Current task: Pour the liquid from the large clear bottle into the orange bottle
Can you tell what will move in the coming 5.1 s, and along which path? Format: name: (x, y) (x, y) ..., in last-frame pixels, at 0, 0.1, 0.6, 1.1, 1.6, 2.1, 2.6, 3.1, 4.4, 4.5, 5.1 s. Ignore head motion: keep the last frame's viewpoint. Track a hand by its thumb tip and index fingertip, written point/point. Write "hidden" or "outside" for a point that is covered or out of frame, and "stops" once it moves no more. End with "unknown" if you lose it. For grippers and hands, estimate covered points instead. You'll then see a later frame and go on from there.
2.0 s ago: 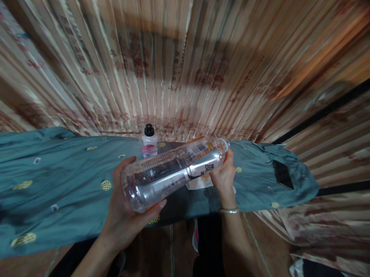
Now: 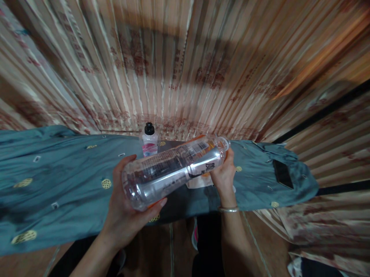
left hand: (162, 193)/(136, 158) (162, 193)/(136, 158) (163, 194)/(137, 158) (163, 193)/(135, 157) (164, 194)/(137, 159) (164, 194)/(137, 159) (166, 194)/(138, 160) (168, 195)/(143, 163) (165, 192)/(139, 163) stops

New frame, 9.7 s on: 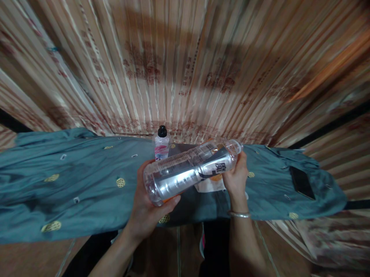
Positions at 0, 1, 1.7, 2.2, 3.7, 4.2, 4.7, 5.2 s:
large clear plastic bottle with silver label: (191, 171) (191, 171) (191, 170) (191, 169) (189, 167) (187, 167) (185, 165) (184, 164)
left hand: (177, 192)/(156, 162) (178, 191)/(156, 162) (179, 191)/(156, 162) (178, 189)/(157, 162) (175, 187)/(153, 160) (176, 185)/(153, 158) (171, 184)/(149, 156) unknown

